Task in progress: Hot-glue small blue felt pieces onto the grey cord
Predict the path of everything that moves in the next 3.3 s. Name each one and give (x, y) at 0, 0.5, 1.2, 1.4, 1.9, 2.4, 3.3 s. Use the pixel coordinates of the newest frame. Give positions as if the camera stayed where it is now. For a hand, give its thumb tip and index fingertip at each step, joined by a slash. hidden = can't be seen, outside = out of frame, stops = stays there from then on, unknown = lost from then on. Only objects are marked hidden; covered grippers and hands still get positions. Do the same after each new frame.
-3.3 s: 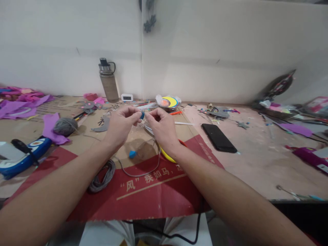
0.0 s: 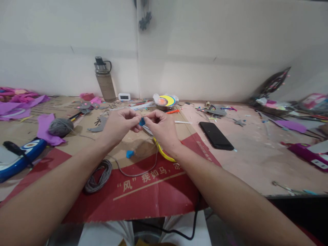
small blue felt piece: (142, 122) (146, 121) (143, 123) (143, 123) (142, 119) (143, 119) (112, 100)
left hand: (143, 118)/(141, 120) (143, 116)/(145, 119) (145, 118)/(143, 121) (145, 119)/(143, 122) (143, 115)/(139, 117) (145, 117)/(141, 119) (111, 97)/(109, 99)
right hand: (145, 119)/(146, 122) (149, 118)/(149, 119) (148, 120)/(147, 122) (147, 120)/(147, 123) (146, 119)/(147, 121) (147, 118)/(150, 119) (138, 126)/(133, 129)

